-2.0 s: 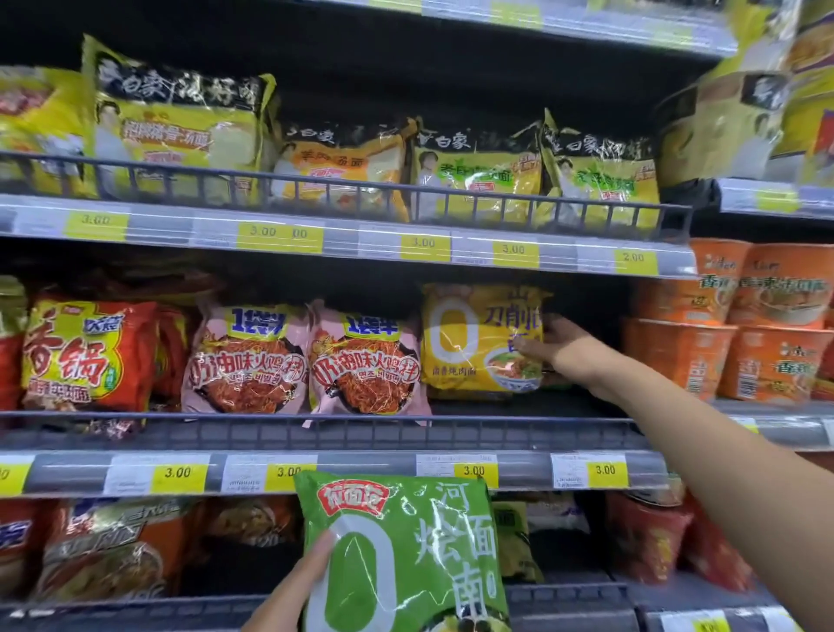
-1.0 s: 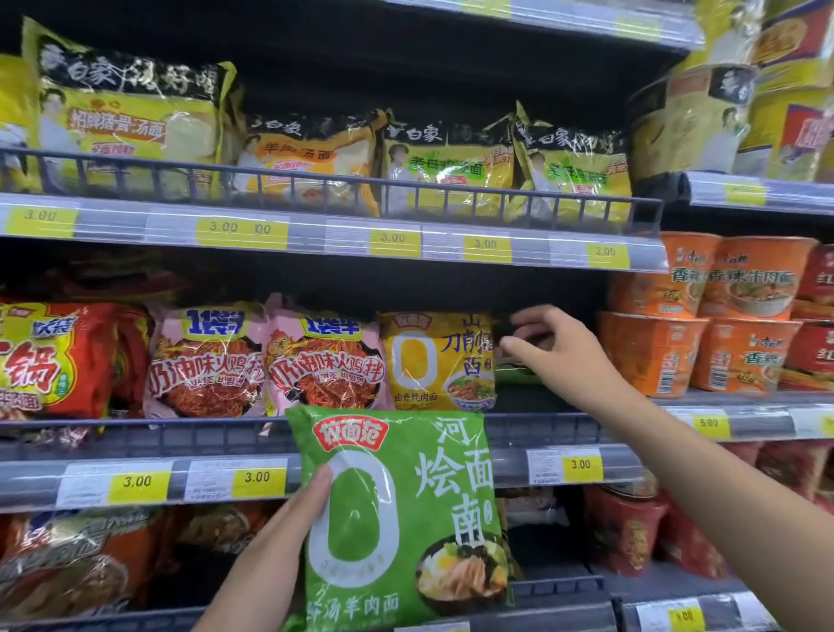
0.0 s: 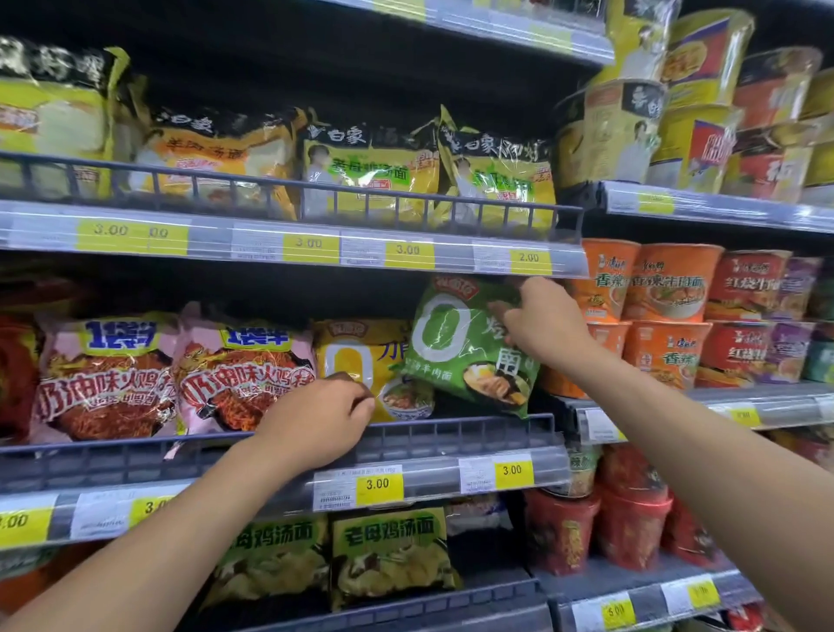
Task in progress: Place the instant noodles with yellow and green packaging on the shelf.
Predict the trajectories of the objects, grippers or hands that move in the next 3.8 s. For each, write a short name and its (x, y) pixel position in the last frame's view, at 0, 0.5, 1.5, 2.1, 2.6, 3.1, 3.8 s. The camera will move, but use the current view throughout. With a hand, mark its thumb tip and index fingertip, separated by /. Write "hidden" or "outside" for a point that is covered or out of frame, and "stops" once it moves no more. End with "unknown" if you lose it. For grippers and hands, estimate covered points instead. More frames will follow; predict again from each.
green noodle packet: (474, 344) (471, 352) (468, 364) (480, 361) stops
left hand: (373, 395)/(369, 410) (370, 392)/(388, 377) (366, 393)/(368, 386) (321, 457)/(335, 418) outside outside outside
right hand: (492, 305)/(511, 319) (464, 333)/(478, 298) (459, 391)/(466, 305) (385, 397)/(395, 355) outside outside outside

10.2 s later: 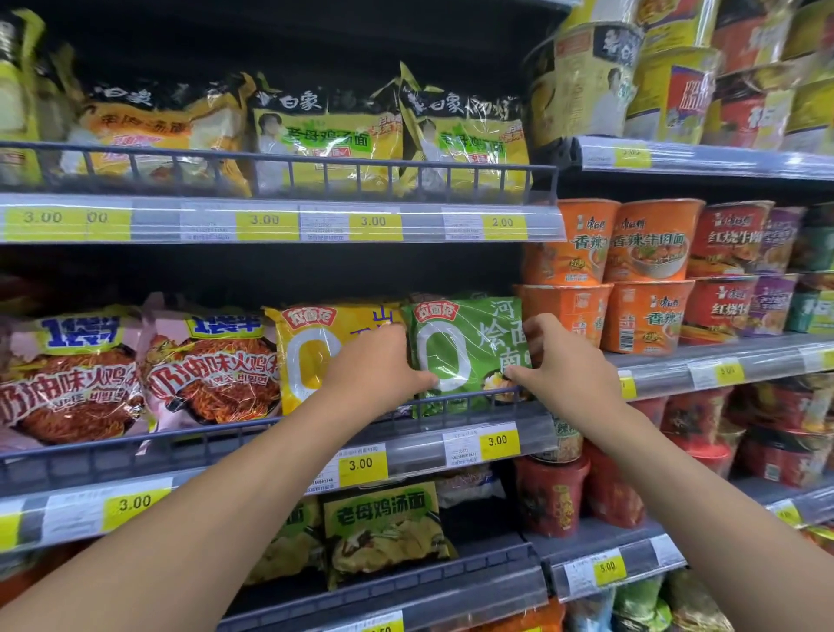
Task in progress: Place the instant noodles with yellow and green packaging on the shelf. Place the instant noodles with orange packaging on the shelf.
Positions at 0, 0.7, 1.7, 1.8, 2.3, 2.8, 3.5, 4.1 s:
yellow noodle packet: (332, 354) (339, 367) (367, 353) (366, 342) stops
left hand: (439, 371)/(407, 337) (389, 346)/(390, 307) (377, 376)/(373, 300) (370, 381)/(364, 310) (286, 599)/(277, 506) outside outside outside
right hand: (502, 365)/(526, 328) (463, 389)/(455, 305) (446, 364)/(448, 278) (434, 353)/(437, 283) (323, 564)/(323, 494) outside outside outside

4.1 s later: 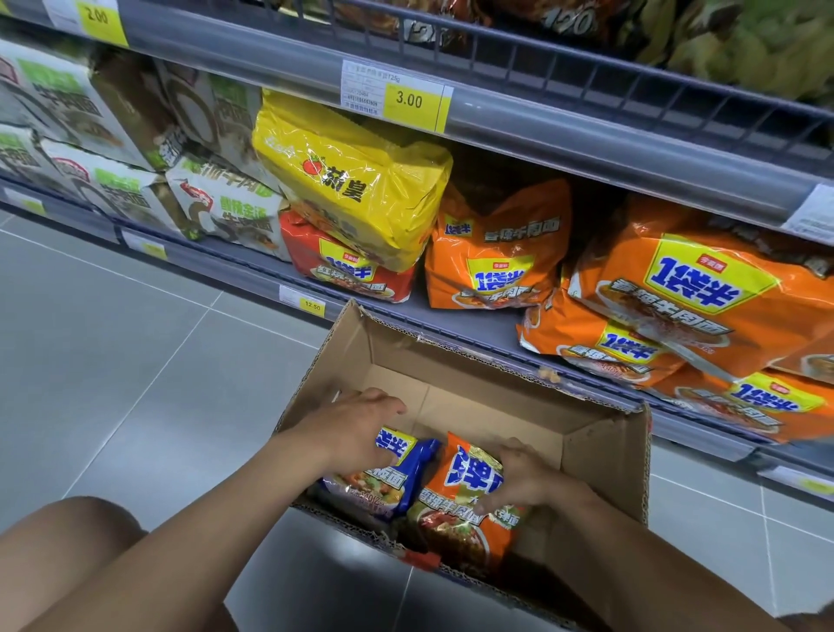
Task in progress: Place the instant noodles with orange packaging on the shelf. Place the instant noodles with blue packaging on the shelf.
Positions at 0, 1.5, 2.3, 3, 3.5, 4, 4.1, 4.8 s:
orange noodle packet: (467, 503) (505, 104) outside outside hidden hidden hidden hidden
orange noodle packet: hidden hidden (411, 169) (427, 169) outside outside outside outside
left hand: (399, 450)/(411, 402) (368, 78)/(476, 126) (353, 101)/(347, 101) (351, 123)/(375, 115) outside outside outside (391, 422)/(379, 401)
right hand: (475, 511)/(478, 448) (605, 150)/(592, 163) outside/(713, 18) outside outside outside outside (440, 476)/(441, 475)

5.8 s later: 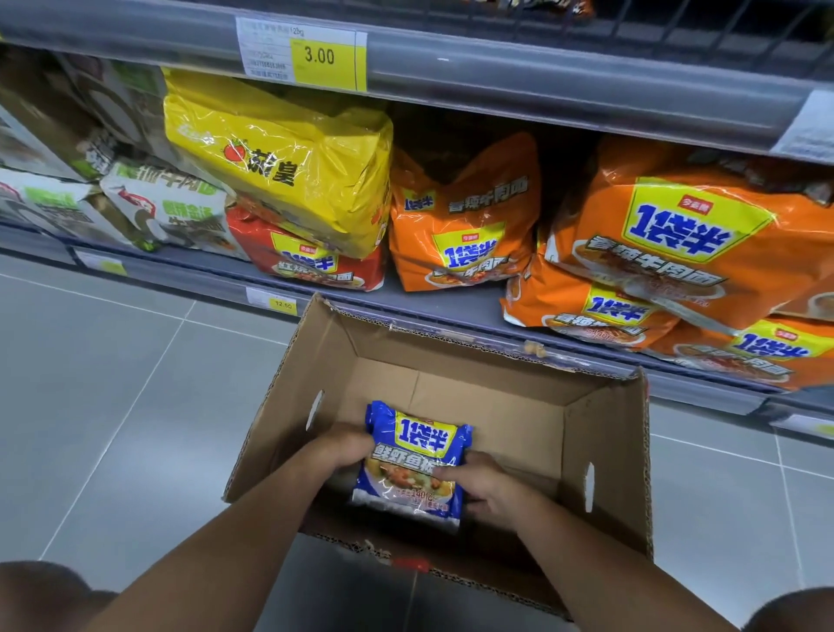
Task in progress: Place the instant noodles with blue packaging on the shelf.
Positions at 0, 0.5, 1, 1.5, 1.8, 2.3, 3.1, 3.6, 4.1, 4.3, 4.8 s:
blue noodle packet: (412, 464) (429, 464) (446, 439) (465, 408) (502, 375) (590, 291) outside outside hidden outside outside
left hand: (373, 443)/(376, 450) (401, 457)/(405, 463) (411, 414)/(417, 411) (422, 379)/(422, 366) (457, 371)/(439, 341) (535, 299)/(485, 246) outside outside outside outside outside
right hand: (430, 475)/(439, 465) (449, 481)/(453, 467) (464, 444)/(469, 443) (499, 428)/(500, 405) (533, 410)/(541, 369) (714, 359)/(630, 278) unknown

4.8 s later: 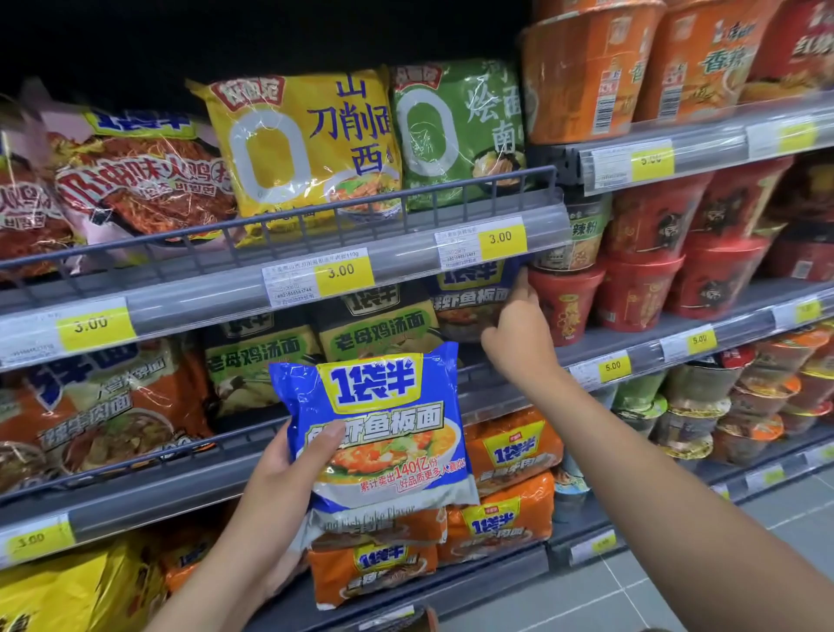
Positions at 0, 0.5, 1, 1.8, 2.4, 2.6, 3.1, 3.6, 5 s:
blue noodle packet: (378, 437) (393, 402) (456, 351) (476, 314) (486, 315) stops
left hand: (344, 424)/(353, 405) (361, 389)/(367, 378) (422, 366)/(413, 370) (457, 329)/(430, 307) (319, 374)/(296, 371) (299, 377)/(282, 369) (319, 349)/(304, 307) (373, 360)/(374, 285) outside
right hand: (492, 330)/(529, 266) (488, 336)/(503, 261) (504, 344)/(505, 356) (523, 330)/(536, 310) (391, 365)/(381, 344) (354, 363)/(317, 291) (372, 369)/(338, 299) (472, 363)/(457, 280) (145, 419)/(119, 388)

